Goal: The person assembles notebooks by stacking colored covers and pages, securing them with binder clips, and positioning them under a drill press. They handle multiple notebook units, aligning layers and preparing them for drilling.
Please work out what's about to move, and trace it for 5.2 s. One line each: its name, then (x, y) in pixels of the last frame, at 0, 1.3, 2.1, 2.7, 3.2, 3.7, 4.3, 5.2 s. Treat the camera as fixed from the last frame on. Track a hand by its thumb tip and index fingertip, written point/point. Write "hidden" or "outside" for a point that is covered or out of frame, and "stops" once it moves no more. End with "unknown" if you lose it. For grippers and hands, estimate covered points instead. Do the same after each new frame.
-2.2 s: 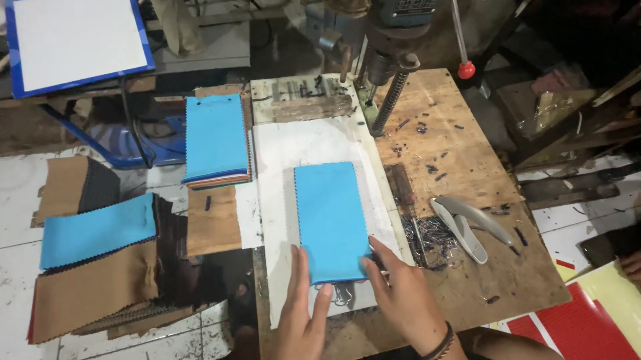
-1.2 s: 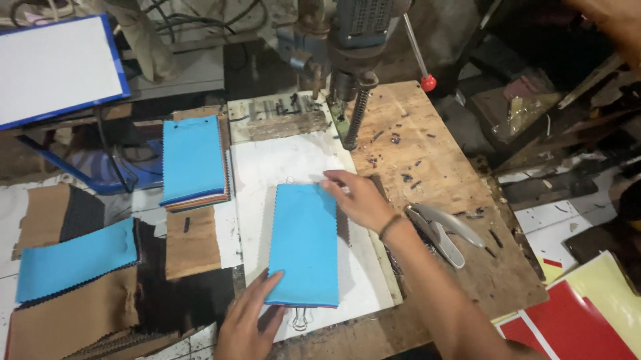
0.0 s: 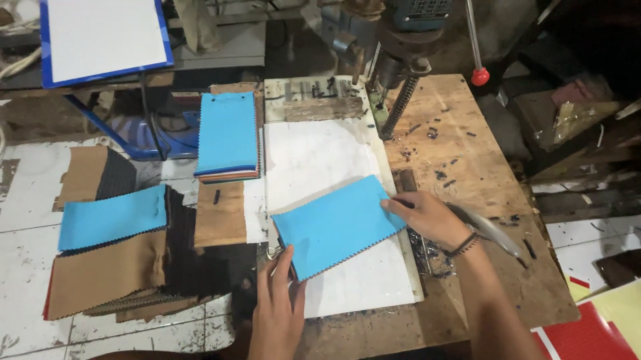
blue-topped fabric swatch stack with binder clip: (339, 226) (339, 229) (359, 195) (338, 135) (337, 132) stops
left hand: (305, 285)/(293, 247) (292, 223)/(262, 216) (314, 182)/(295, 171) (302, 121)/(282, 117) (306, 117)/(291, 118) (317, 134)/(302, 113) (306, 163)/(305, 144) (308, 166)/(301, 136)
right hand: (383, 201)/(382, 208) (388, 203)/(392, 207) (408, 184)/(417, 181) (385, 125)/(386, 122) (384, 121)/(384, 119) (389, 120)/(382, 121) (393, 124)/(386, 124) (410, 110)/(407, 107)

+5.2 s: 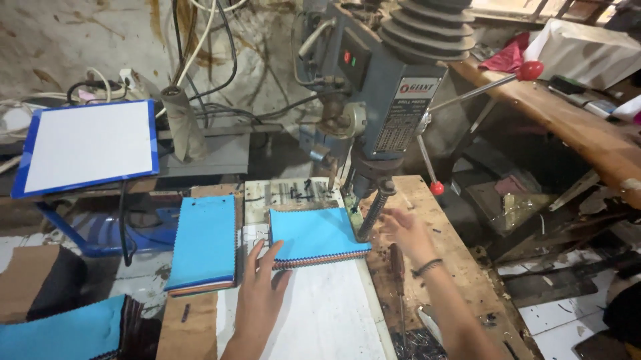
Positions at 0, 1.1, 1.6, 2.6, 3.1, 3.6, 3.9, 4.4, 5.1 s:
drill press feed handle with red knobs: (427, 116) (437, 123) (444, 109) (428, 114) (434, 114) (435, 115) (430, 116) (434, 116) (428, 118)
left hand: (288, 274)/(282, 244) (343, 266)/(329, 220) (361, 260)/(341, 213) (329, 271)/(305, 218) stops
right hand: (384, 217)/(380, 212) (443, 86)/(431, 86) (441, 76)/(442, 58) (503, 31)/(488, 49) (474, 82)/(511, 118) (461, 105)/(507, 115) (458, 110)/(482, 131) (465, 105)/(477, 132) (486, 100)/(483, 128)

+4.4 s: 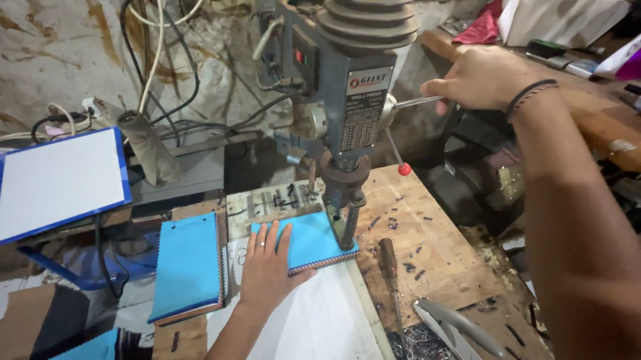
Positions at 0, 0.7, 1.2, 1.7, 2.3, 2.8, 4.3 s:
right hand: (424, 91)/(442, 117) (449, 81)/(451, 111) (453, 79)/(469, 111) (451, 80)/(469, 112) (450, 90)/(463, 111) (453, 90)/(465, 113) (456, 92)/(467, 129)

